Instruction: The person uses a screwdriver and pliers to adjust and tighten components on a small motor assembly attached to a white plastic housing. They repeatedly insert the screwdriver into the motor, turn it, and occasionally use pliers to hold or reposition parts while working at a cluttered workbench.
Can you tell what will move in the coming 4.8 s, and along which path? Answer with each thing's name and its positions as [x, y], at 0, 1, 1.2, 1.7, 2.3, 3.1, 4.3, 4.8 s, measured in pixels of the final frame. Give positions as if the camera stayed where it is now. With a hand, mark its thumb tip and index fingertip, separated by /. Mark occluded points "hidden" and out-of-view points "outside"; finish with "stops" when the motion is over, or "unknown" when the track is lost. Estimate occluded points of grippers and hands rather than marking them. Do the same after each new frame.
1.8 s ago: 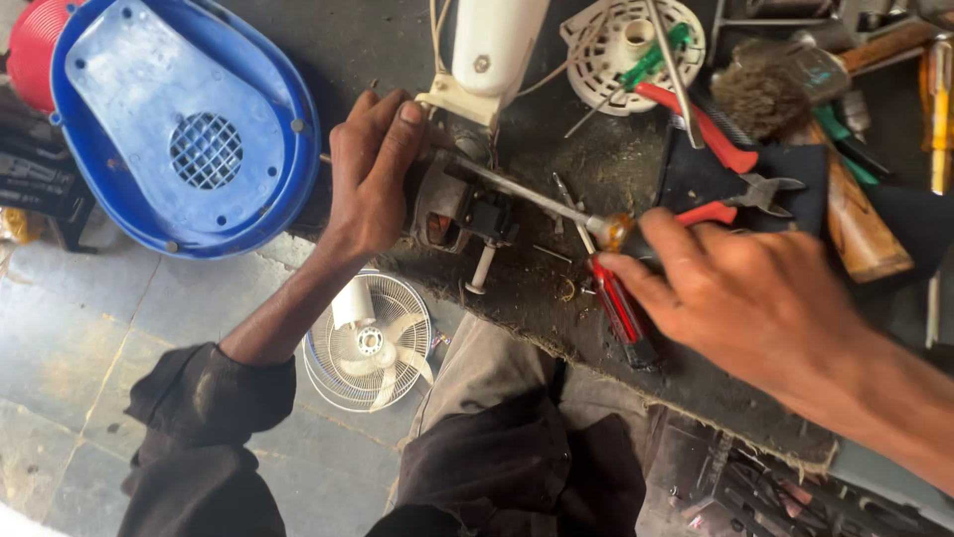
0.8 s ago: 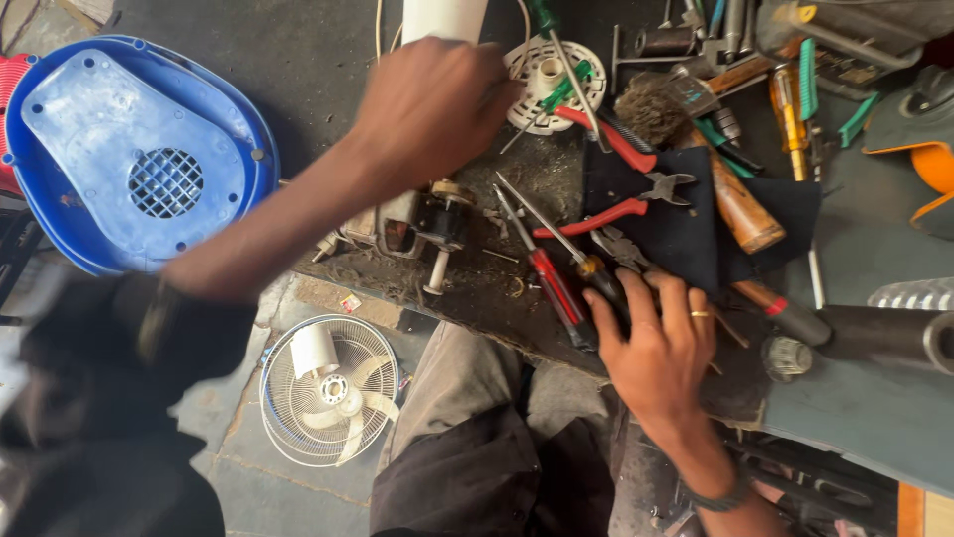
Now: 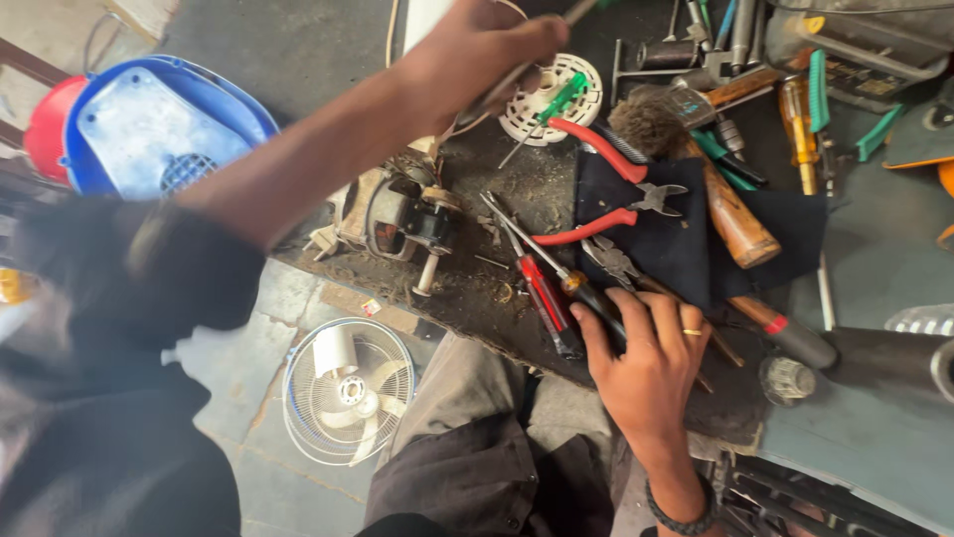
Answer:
large green-handled screwdriver: [566, 21] [301, 58] [300, 45] [310, 35] [391, 58] [323, 73] [396, 107] [415, 126]
brown-handled combination pliers: [629, 276] [629, 276] [646, 284] [693, 299] [655, 92] [594, 59] [658, 121] [679, 139]
left hand: [560, 30]/[544, 68] [351, 85]/[388, 64] [357, 91]/[394, 83] [360, 106]/[401, 103] [395, 127]/[425, 134] [406, 130]/[438, 127] [419, 134]/[439, 126] [430, 152]/[441, 137]
right hand: [577, 307]/[609, 292] [626, 325]/[661, 279] [642, 318]/[677, 284] [707, 352]/[726, 304] [612, 123]/[624, 80] outside [623, 58]/[616, 81] [634, 89]/[637, 94]

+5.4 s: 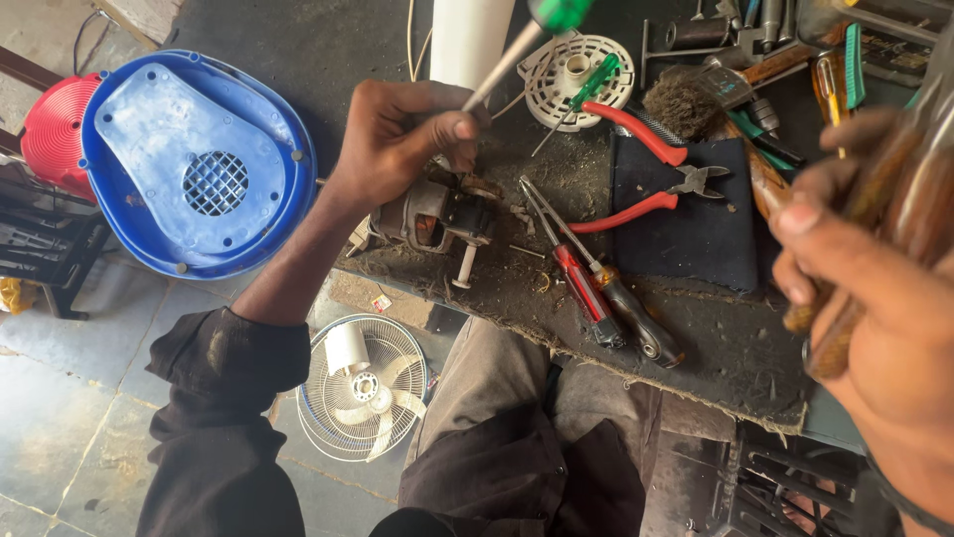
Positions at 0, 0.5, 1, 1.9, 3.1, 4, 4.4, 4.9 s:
large green-handled screwdriver: [543, 21] [551, 22] [568, 42] [611, 83] [604, 104] outside [535, 15] [595, 72]
brown-handled combination pliers: [887, 209] [904, 225] [930, 207] hidden outside [846, 238] [850, 241] [788, 263]
left hand: [470, 123]/[482, 122] [472, 130]/[481, 127] [475, 141]/[487, 134] [495, 147]/[498, 153] [496, 158]/[502, 157] [457, 121]/[471, 118] [471, 130]/[478, 131] [489, 145]/[492, 141]
right hand: [798, 214]/[833, 166] [809, 258]/[836, 203] [815, 246]/[851, 193] [780, 227]/[790, 214] [810, 239]/[859, 203] [763, 303]/[799, 267] [757, 297]/[798, 270] [755, 277]/[794, 252]

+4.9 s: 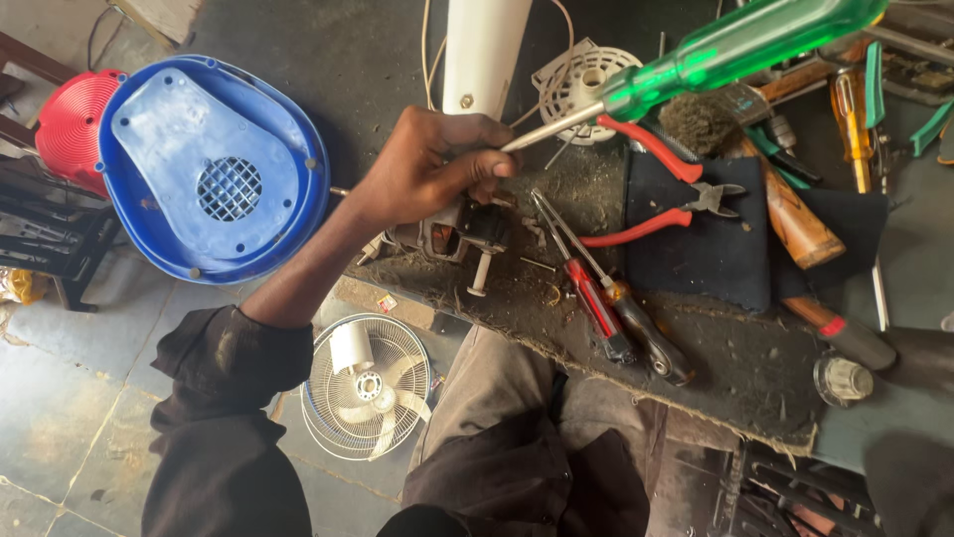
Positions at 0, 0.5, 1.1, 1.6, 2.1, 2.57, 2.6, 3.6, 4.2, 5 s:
black and amber handled screwdriver: [616, 294] [616, 294] [616, 294] [632, 305] [725, 305] [644, 248] [622, 252] [592, 231] stops
large green-handled screwdriver: [617, 100] [536, 10] [651, 35] [660, 116] [610, 128] stops
brown-handled combination pliers: [804, 294] [754, 310] [701, 298] [712, 321] stops
left hand: [510, 165]/[513, 161] [484, 124]/[491, 128] [548, 134]/[558, 143] [573, 179]/[583, 192] [632, 182]/[659, 155] [420, 118]/[428, 173] [425, 121]/[421, 183] [427, 134]/[457, 171] [427, 138]/[455, 181] [433, 135]/[457, 184]
right hand: [769, 305]/[808, 282] [718, 355]/[756, 305] [660, 342]/[682, 307] [615, 351]/[648, 290] [761, 344]/[764, 321] [685, 303]/[680, 253] [656, 299]/[651, 247] [635, 237]/[602, 234] [635, 241]/[610, 258] [604, 272]/[611, 217]

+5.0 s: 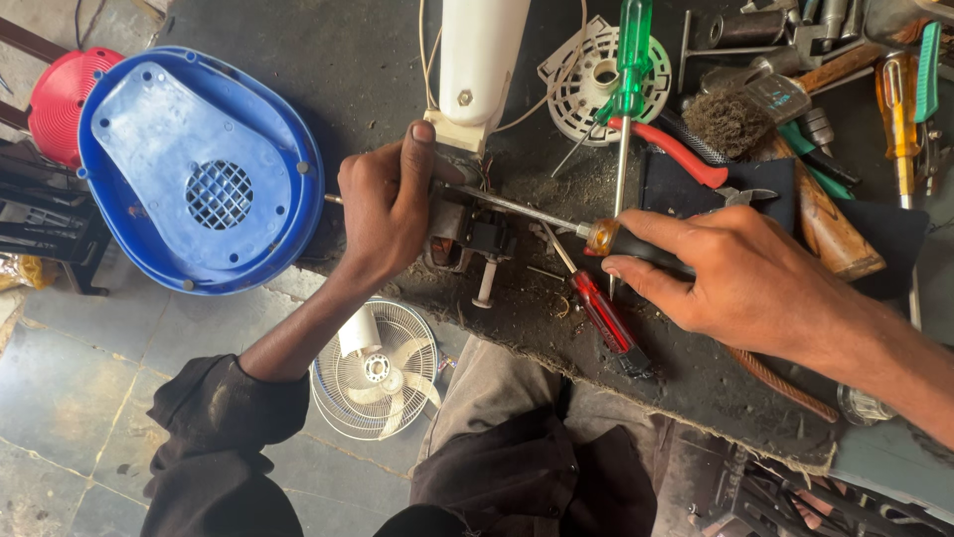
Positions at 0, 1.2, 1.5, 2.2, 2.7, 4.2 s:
black and amber handled screwdriver: [604, 236] [604, 238] [607, 219] [608, 215] [606, 222] [605, 232]
left hand: [417, 128]/[450, 176] [415, 133]/[451, 166] [416, 131]/[454, 164] [418, 128]/[450, 161] [484, 178]/[469, 173] [423, 142]/[458, 165]
right hand: [613, 278]/[623, 213] [621, 254]/[632, 239] [607, 243]/[635, 204] [592, 221]/[621, 218] [592, 222]/[614, 218] [643, 277]/[643, 221]

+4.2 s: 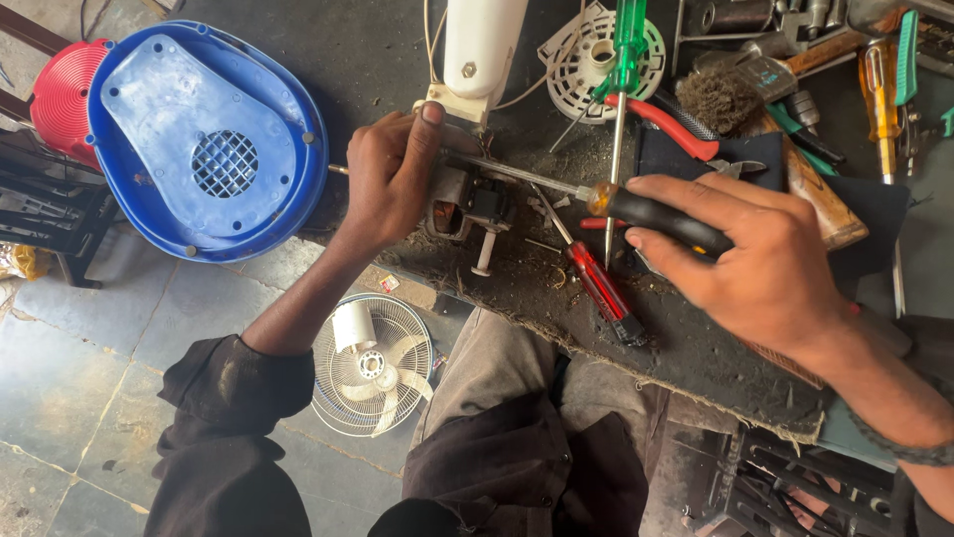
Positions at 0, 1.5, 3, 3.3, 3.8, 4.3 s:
black and amber handled screwdriver: [604, 198] [612, 190] [593, 187] [621, 222] [661, 273] [649, 228]
left hand: [430, 109]/[461, 140] [433, 104]/[466, 131] [431, 100]/[437, 147] [465, 135]/[454, 159] [454, 134]/[450, 129] [447, 120]/[444, 130]
right hand: [639, 243]/[640, 190] [605, 193]/[628, 178] [515, 171]/[531, 172] [753, 233]/[728, 223] [651, 299]/[679, 256] [691, 288]/[709, 243]

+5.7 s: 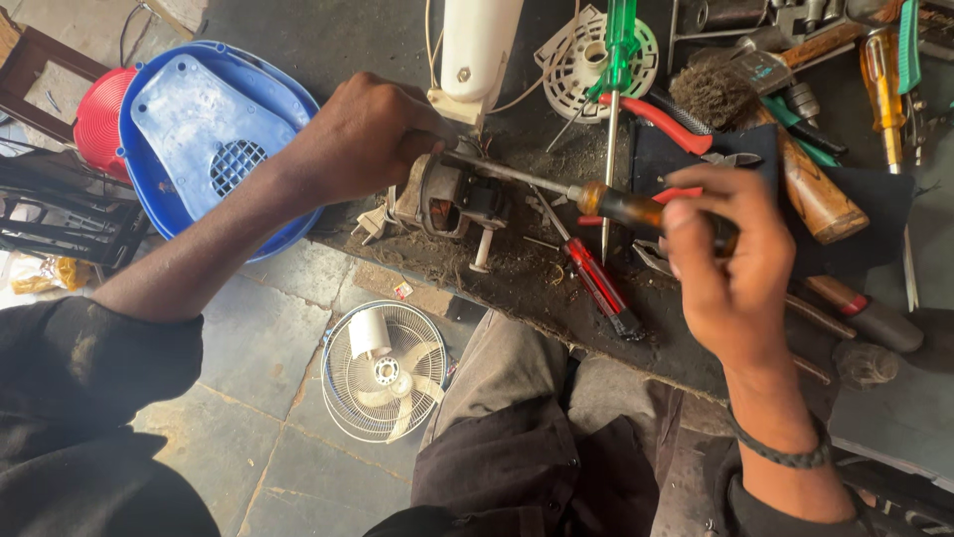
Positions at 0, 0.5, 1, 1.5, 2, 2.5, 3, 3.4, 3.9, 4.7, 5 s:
right hand: [673, 198]/[682, 185] [685, 204]/[670, 178] [674, 196]/[686, 190] [700, 200]/[679, 183] [679, 186]/[689, 172] [712, 182]/[686, 173] [693, 191]/[696, 181] [702, 191]/[683, 192] [689, 203]/[704, 171] [669, 218]/[695, 159] [683, 189]/[678, 163]

